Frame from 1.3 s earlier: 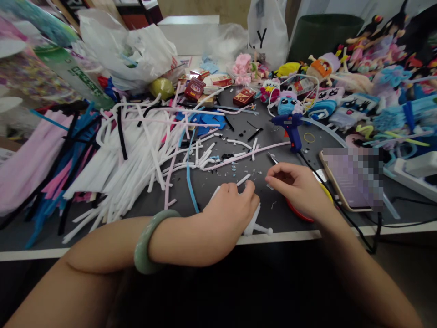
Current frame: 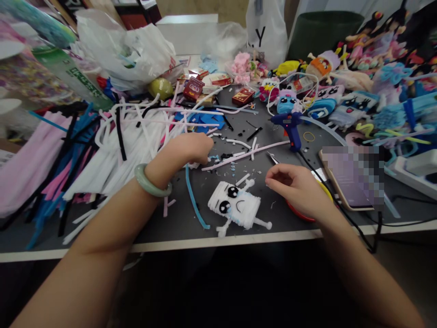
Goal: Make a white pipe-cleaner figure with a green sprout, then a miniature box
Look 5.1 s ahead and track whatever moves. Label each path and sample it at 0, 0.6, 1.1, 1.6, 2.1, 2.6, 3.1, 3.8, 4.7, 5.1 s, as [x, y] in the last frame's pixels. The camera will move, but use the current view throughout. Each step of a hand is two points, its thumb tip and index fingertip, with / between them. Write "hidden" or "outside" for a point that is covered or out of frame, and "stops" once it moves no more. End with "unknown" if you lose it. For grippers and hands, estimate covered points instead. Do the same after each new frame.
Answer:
small white pipe-cleaner limb: hidden [239, 155] [268, 175] [275, 169] [271, 173] [270, 171] [275, 166] [271, 175] [268, 190] [267, 192]
left hand: [200, 161]/[198, 162] [234, 154]/[232, 156] [266, 172]/[269, 167] [278, 166]/[280, 165] [276, 161]/[273, 159] [267, 138]/[261, 154] [267, 149]/[270, 143] [284, 174]/[278, 173] [280, 188]/[278, 191] [280, 191]/[277, 195]
right hand: [265, 181]/[266, 184] [263, 178]/[260, 176] [266, 172]/[262, 178] [272, 166]/[269, 173] [269, 169]/[265, 174] [268, 169]/[265, 173] [273, 164]/[269, 168] [267, 173]/[263, 182] [279, 179]/[269, 178] [280, 181]/[274, 185]

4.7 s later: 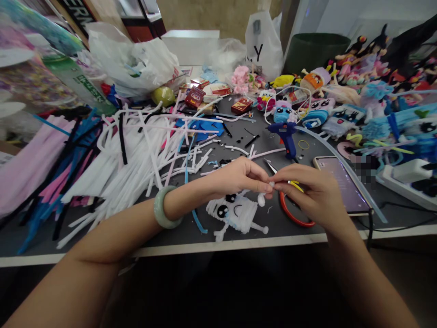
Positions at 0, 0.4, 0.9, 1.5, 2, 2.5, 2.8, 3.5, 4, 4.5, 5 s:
small white pipe-cleaner limb: [264, 195] [263, 197] [260, 189] [258, 177] [256, 173] [256, 173] [257, 171] [261, 166] [257, 165] [256, 167] [251, 169]
blue hot glue gun: [285, 134] [285, 134] [285, 134] [285, 134] [286, 134] [287, 131] [296, 118] [316, 176] [307, 180] [302, 182] [298, 184]
left hand: [275, 193]/[274, 195] [276, 196]/[273, 200] [275, 188]/[274, 187] [270, 174]/[268, 177] [269, 169]/[266, 172] [268, 169]/[266, 171] [268, 167]/[266, 170] [264, 168]/[263, 170] [257, 166]/[257, 168] [256, 165]/[256, 167] [251, 169]/[251, 171]
right hand: [275, 184]/[265, 183] [276, 186]/[270, 190] [275, 178]/[272, 183] [276, 169]/[274, 166] [284, 151]/[293, 148] [281, 143]/[289, 143] [292, 134]/[295, 138] [295, 193]/[297, 186] [292, 197]/[291, 196] [290, 198]/[289, 196] [289, 199]/[287, 199]

